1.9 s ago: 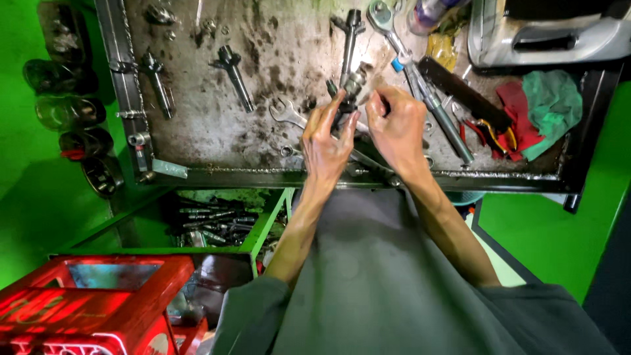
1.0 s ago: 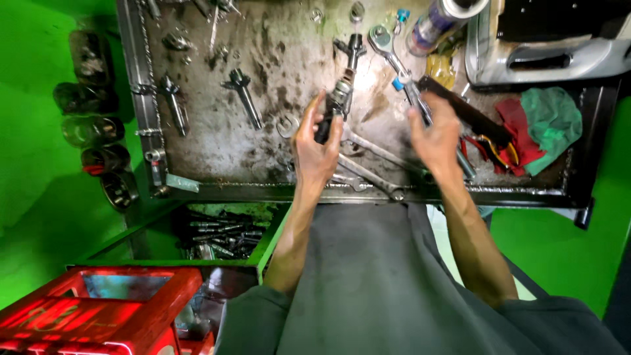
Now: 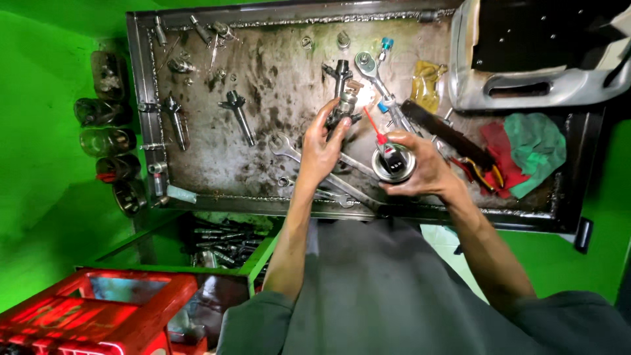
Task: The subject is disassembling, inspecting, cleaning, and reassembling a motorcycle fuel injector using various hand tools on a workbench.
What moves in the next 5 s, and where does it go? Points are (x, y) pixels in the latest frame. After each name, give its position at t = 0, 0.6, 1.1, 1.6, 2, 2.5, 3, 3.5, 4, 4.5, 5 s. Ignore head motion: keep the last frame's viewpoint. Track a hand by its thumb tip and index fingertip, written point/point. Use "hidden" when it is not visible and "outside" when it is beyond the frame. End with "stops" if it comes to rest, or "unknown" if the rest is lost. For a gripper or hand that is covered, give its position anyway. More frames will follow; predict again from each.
assembled fuel injector with silver top: (341, 110) (339, 112) (338, 113) (327, 111) (315, 112) (327, 127) (331, 136) (333, 121) (337, 125) (325, 121) (329, 122)
spray can with red straw: (392, 163) (378, 163) (376, 160) (404, 126) (425, 42) (427, 51) stops
left hand: (349, 120)/(340, 98) (350, 124)/(338, 99) (347, 127)/(333, 104) (331, 120)/(323, 108) (307, 116)/(312, 100) (312, 117)/(333, 123) (319, 128)/(324, 132) (331, 119)/(329, 109) (327, 123)/(332, 112) (333, 124)/(335, 120) (329, 131)/(334, 126)
right hand: (381, 184)/(387, 137) (365, 185)/(370, 141) (364, 184)/(366, 141) (378, 141)/(399, 105) (397, 47)/(439, 1) (381, 104)/(400, 84) (324, 156)/(331, 130) (330, 137)/(331, 115) (330, 141)/(329, 122) (326, 144)/(327, 121) (335, 143)/(335, 121)

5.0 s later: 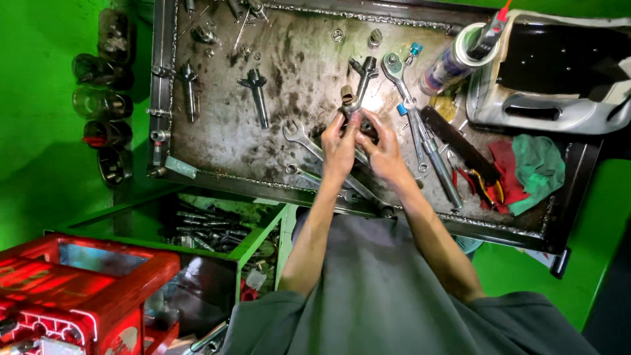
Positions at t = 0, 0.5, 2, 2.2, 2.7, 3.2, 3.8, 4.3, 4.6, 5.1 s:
assembled fuel injector with silver top: (353, 112) (361, 112) (297, 72) stops
spray can with red straw: (459, 57) (459, 57) (459, 57) (459, 57) (459, 57) (459, 57) (467, 50) (398, 145) (401, 146) (403, 147)
dark fuel injector body: (364, 79) (364, 79) (364, 79) (365, 75) (322, 84) (349, 92) (342, 92) stops
cylindrical metal injector solenoid cap: (375, 38) (375, 38) (316, 83) (313, 85) (302, 104) (307, 92) (354, 84) (368, 83) (366, 88) (364, 92)
left hand: (356, 118)/(360, 116) (359, 126)/(341, 116) (318, 87)/(315, 67) (315, 92)/(313, 76) (320, 97)/(307, 90) (319, 77)/(310, 82) (374, 77)/(366, 78) (392, 71)/(381, 80) (385, 79)/(375, 85) (368, 92)/(371, 86)
right hand: (355, 134)/(358, 113) (367, 122)/(374, 109) (353, 92)/(371, 87) (356, 97)/(367, 93) (319, 107)/(330, 92) (350, 109)/(362, 99) (442, 43)/(500, 9) (378, 164)/(391, 127) (384, 163)/(397, 129) (387, 165)/(398, 129)

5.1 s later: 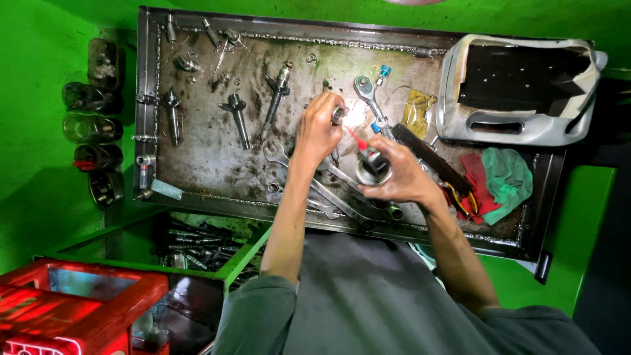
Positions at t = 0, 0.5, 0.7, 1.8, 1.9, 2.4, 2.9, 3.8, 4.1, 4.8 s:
spray can with red straw: (373, 168) (431, 78) (433, 72) (349, 32) (352, 25) (345, 29) (339, 29) stops
cylindrical metal injector solenoid cap: (337, 115) (323, 130) (320, 132) (285, 127) (284, 127) (290, 129) (283, 125) (352, 135) (396, 143) (406, 151)
tiny metal injector valve piece: (324, 86) (324, 86) (324, 86) (324, 86) (324, 86) (324, 86) (370, 91) (461, 100) (475, 93) (416, 148)
left hand: (339, 116)/(340, 112) (342, 132)/(335, 131) (340, 129)/(331, 129) (298, 122)/(298, 126) (297, 120)/(298, 128) (304, 124)/(299, 128) (297, 123)/(292, 126) (367, 132)/(360, 134) (415, 143)/(407, 144) (422, 153)/(419, 142)
right hand: (358, 186)/(366, 152) (411, 75)/(443, 50) (407, 69)/(446, 42) (349, 63)/(372, 33) (341, 56)/(372, 20) (330, 52)/(350, 43) (315, 77)/(317, 61) (460, 101)/(465, 98) (482, 95)/(479, 91) (413, 153)/(419, 142)

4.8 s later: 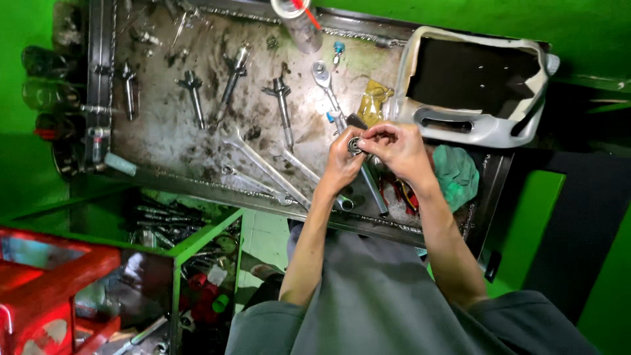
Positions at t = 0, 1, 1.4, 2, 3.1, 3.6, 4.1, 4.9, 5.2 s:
cylindrical metal injector solenoid cap: (355, 146) (273, 181) (137, 255) outside (80, 283) (233, 186) (269, 171) (275, 143) (300, 145)
digital dial gauge with yellow adapter: hidden hidden outside outside (74, 204) (283, 152) (336, 117) (316, 88) (326, 89)
left hand: (371, 149)/(368, 138) (295, 182)/(286, 172) (170, 252)/(153, 244) outside (116, 275)/(103, 260) (272, 179)/(261, 167) (303, 180)/(297, 140) (310, 168)/(307, 146) (295, 172)/(307, 144)
right hand: (356, 148)/(363, 137) (271, 187)/(270, 171) (128, 231)/(130, 225) outside (87, 211)/(99, 213) (253, 119)/(253, 141) (322, 145)/(310, 122) (293, 129)/(284, 125) (300, 120)/(295, 117)

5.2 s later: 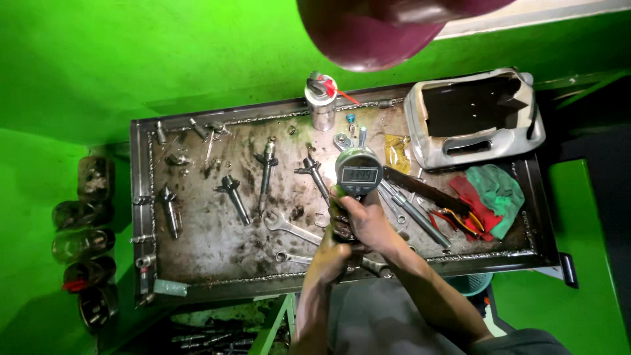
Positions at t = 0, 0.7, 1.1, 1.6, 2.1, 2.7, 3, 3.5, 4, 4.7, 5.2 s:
dark fuel injector body: (315, 176) (315, 176) (315, 176) (315, 177) (311, 163) (354, 200) (360, 203) (360, 203) (358, 199) (356, 205) (357, 208)
cylindrical metal injector solenoid cap: (342, 229) (349, 205) (308, 203) hidden hidden (306, 203) stops
digital dial gauge with yellow adapter: (358, 175) (430, 122) (435, 138) (426, 143) (419, 143) (451, 163) (444, 168) (442, 161) (425, 149) (415, 148) (414, 149)
left hand: (346, 255)/(344, 225) (362, 215)/(359, 201) (315, 204)/(304, 196) (326, 183)/(297, 169) (321, 173)/(309, 154) (369, 207)/(373, 190) (380, 211)/(384, 197) (382, 206)/(384, 199) (376, 202)/(376, 201) stops
right hand: (340, 207)/(332, 205) (394, 135)/(398, 163) (402, 146)/(407, 166) (395, 149)/(398, 170) (388, 145)/(393, 178) (409, 156)/(401, 184) (396, 164)/(400, 168) (402, 158)/(394, 176) (393, 151)/(386, 178) (384, 149)/(381, 184) (382, 145)/(381, 183)

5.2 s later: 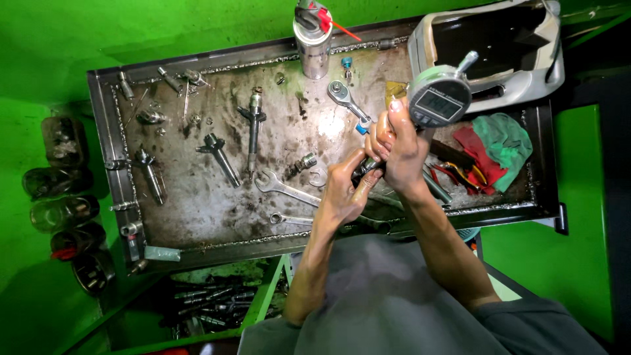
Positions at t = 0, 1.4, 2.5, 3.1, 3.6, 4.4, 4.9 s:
dark fuel injector body: (365, 170) (368, 179) (362, 179) (307, 121) (289, 143) (251, 191) (251, 191)
digital dial gauge with yellow adapter: (438, 98) (440, 109) (464, 102) (468, 118) (312, 154) outside outside
left hand: (385, 166)/(382, 161) (388, 175)/(384, 166) (384, 179)/(378, 160) (305, 132)/(306, 115) (291, 215)/(288, 212) (203, 334)/(207, 319) outside/(180, 348)
right hand: (396, 94)/(392, 140) (393, 112)/(395, 131) (411, 106)/(409, 135) (430, 119)/(429, 141) (303, 186)/(306, 189) outside outside

